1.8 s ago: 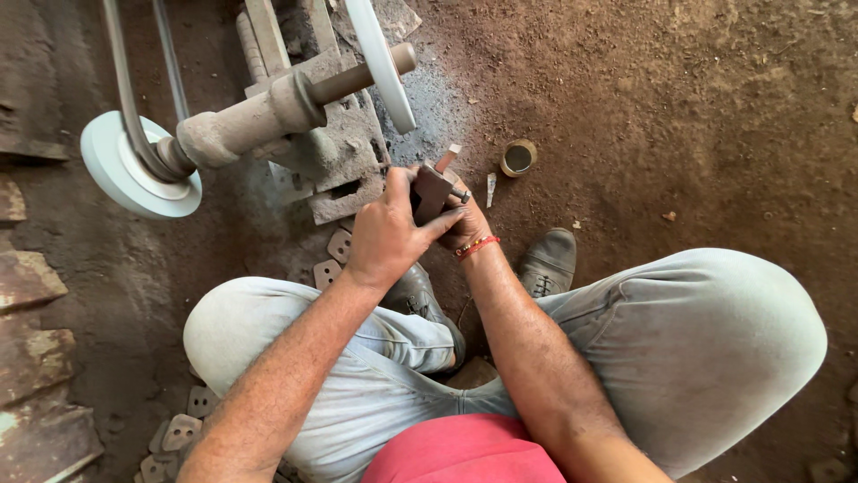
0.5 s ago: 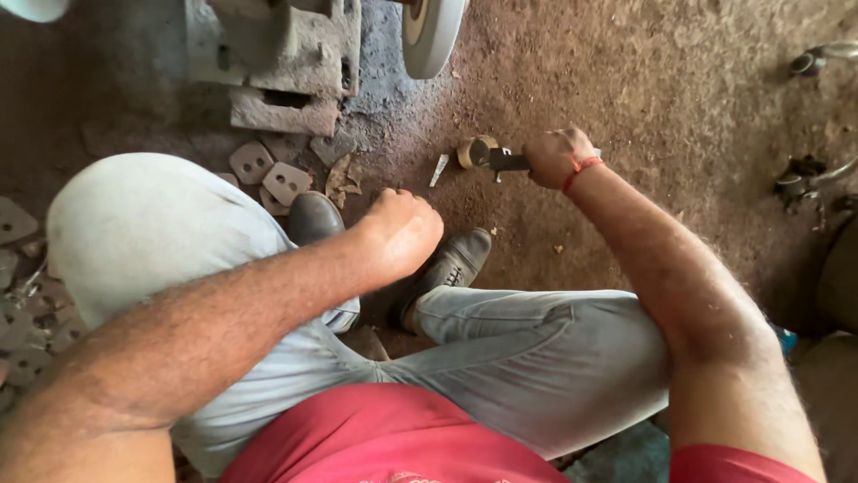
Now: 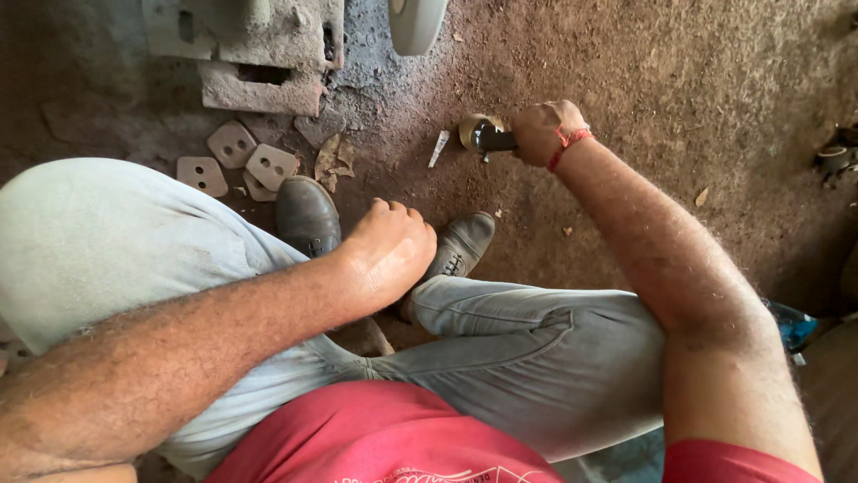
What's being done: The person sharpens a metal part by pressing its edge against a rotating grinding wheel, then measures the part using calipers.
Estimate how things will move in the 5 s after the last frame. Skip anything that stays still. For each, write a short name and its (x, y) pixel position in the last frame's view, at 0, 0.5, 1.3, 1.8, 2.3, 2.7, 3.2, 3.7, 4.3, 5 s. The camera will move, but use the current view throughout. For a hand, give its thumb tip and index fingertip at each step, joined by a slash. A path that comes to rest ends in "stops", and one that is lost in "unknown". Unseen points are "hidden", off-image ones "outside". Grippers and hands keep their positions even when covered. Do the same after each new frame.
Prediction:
dark metal tool holder with cutting bit: (504, 140) (506, 140) (507, 133) (509, 137) (544, 152) (583, 201) (546, 224) (538, 235) (546, 239) (543, 252)
left hand: (407, 256)/(406, 242) (401, 252)/(401, 242) (405, 250)/(405, 240) (400, 250)/(404, 238) (436, 261)/(420, 245) (527, 236)/(510, 229) (533, 195)/(552, 199) (530, 202)/(552, 208) (540, 228)/(555, 217) (537, 230)/(546, 230)
right hand: (519, 154)/(528, 142) (525, 149)/(521, 137) (526, 143)/(529, 135) (536, 148)/(527, 136) (564, 173)/(562, 160) (586, 230)/(586, 251) (536, 268)/(519, 240) (533, 276)/(517, 244) (538, 288)/(526, 251) (526, 297)/(563, 244)

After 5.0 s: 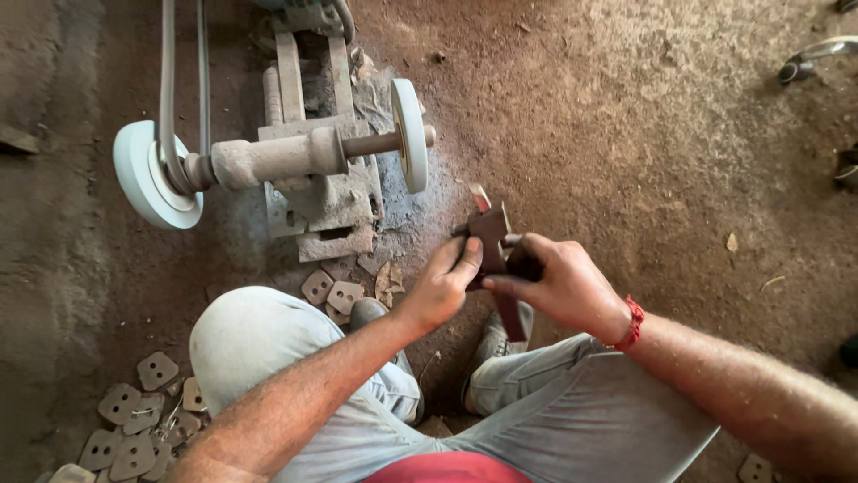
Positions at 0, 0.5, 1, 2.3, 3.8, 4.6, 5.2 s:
dark metal tool holder with cutting bit: (493, 258) (491, 259) (482, 234) (489, 230) (481, 282) (469, 290) (465, 288)
left hand: (477, 240)/(496, 248) (476, 248)/(482, 271) (473, 216)/(487, 220) (459, 348)/(451, 344) (478, 252)/(494, 291) (477, 256)/(498, 299) (459, 249)/(469, 317)
right hand: (491, 286)/(508, 251) (536, 237)/(519, 239) (482, 269)/(489, 245) (504, 237)/(507, 224) (573, 205)/(539, 230) (543, 224)/(529, 242) (521, 277)/(511, 268)

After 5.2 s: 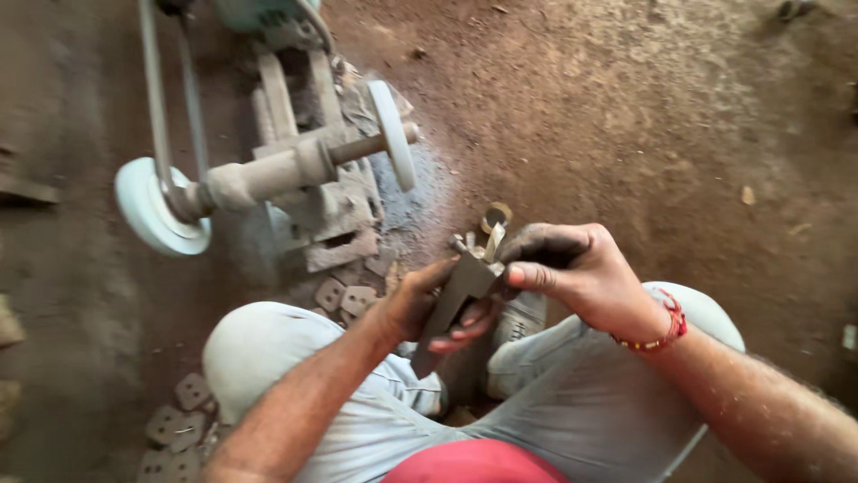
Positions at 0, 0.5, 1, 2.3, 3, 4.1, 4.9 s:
dark metal tool holder with cutting bit: (460, 291) (488, 306) (497, 305) (445, 217) (432, 201) (436, 194) (435, 191)
left hand: (452, 253)/(470, 319) (489, 262)/(491, 323) (489, 271)/(503, 303) (442, 225)/(446, 215) (437, 216)/(440, 209) (422, 210)/(434, 208) (426, 211)/(437, 206)
right hand: (511, 276)/(503, 267) (513, 313)/(524, 294) (538, 327)/(548, 301) (443, 224)/(440, 209) (436, 211)/(426, 192) (431, 199)/(436, 192) (431, 201)/(433, 184)

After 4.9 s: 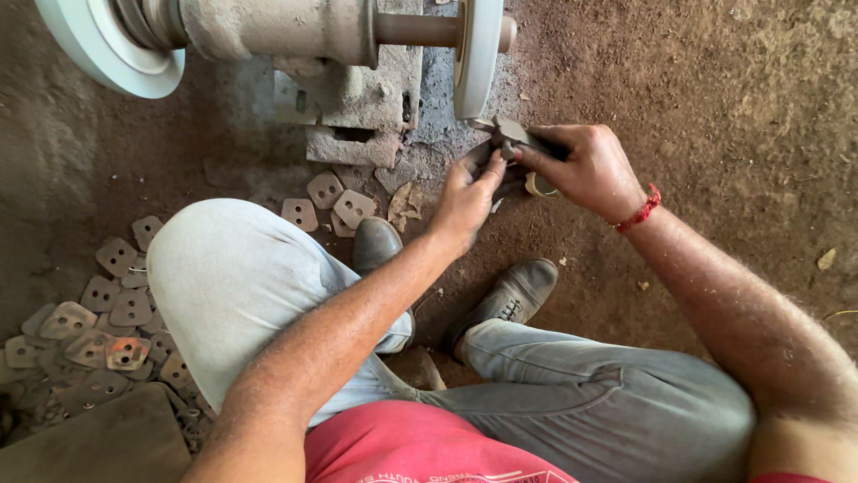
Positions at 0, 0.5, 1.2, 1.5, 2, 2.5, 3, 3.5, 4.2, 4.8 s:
right hand: (517, 157)/(528, 129) (519, 159)/(527, 139) (520, 153)/(529, 154) (520, 152)/(528, 160) (516, 152)/(524, 159) (523, 151)/(527, 163) stops

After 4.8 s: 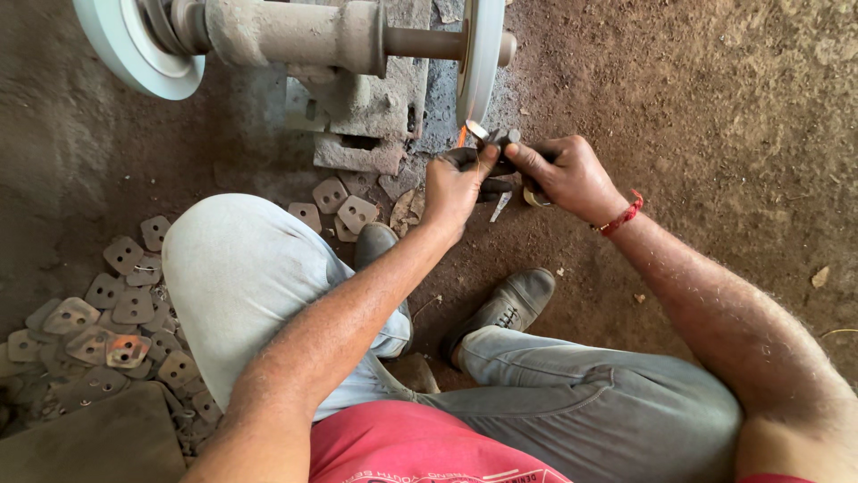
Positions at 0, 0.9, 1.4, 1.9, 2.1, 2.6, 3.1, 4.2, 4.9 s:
dark metal tool holder with cutting bit: (515, 149) (513, 147) (516, 147) (515, 145) (512, 146) (531, 158) (528, 152) (538, 179) (525, 183)
left hand: (493, 152)/(497, 158) (492, 152)/(496, 157) (495, 152)/(498, 159) (493, 150)/(495, 158) (489, 150)/(493, 159) (505, 171)/(516, 169) (500, 167)/(514, 161) (510, 165)/(512, 169) (519, 172)/(517, 158)
right hand: (512, 151)/(517, 169) (513, 150)/(518, 166) (515, 148)/(519, 170) (514, 148)/(517, 168) (512, 149)/(514, 166) (522, 182)/(531, 154) (517, 180)/(527, 145) (529, 164)/(525, 182) (535, 160)/(512, 169)

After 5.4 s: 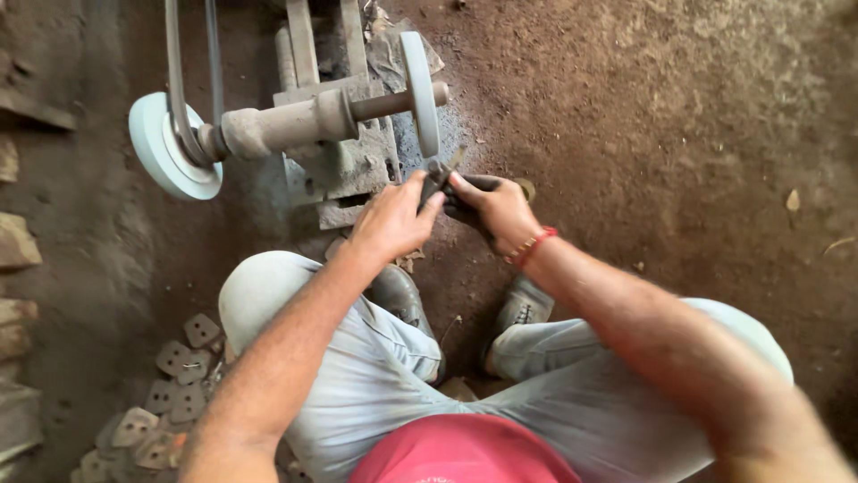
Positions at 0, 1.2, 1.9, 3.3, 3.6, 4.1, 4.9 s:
dark metal tool holder with cutting bit: (432, 188) (516, 207) (508, 200) (435, 178) stops
left hand: (441, 193)/(425, 180) (456, 285)/(453, 283) (468, 271)/(456, 265) (453, 176)/(432, 171) (448, 178)/(427, 173) (450, 179)/(429, 181) (451, 182)/(427, 185)
right hand: (457, 176)/(446, 183) (530, 221)/(535, 210) (516, 209)/(539, 209) (456, 173)/(450, 176) (454, 174)/(446, 178) stops

